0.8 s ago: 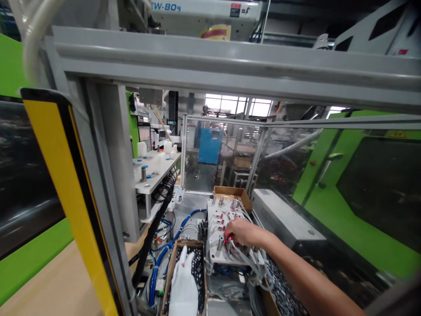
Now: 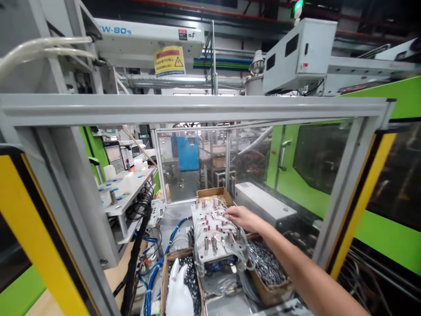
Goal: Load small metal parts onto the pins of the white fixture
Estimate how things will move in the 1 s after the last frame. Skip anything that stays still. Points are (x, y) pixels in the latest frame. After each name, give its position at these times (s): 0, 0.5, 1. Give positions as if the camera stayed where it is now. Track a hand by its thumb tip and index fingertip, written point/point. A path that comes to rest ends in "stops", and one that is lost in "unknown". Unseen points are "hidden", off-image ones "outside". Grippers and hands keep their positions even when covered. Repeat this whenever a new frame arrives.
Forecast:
left hand: (190, 277)/(187, 267) (185, 276)/(182, 264) (249, 312)/(244, 294)
right hand: (228, 220)/(225, 223) (263, 260)/(259, 255) (271, 262)/(266, 262)

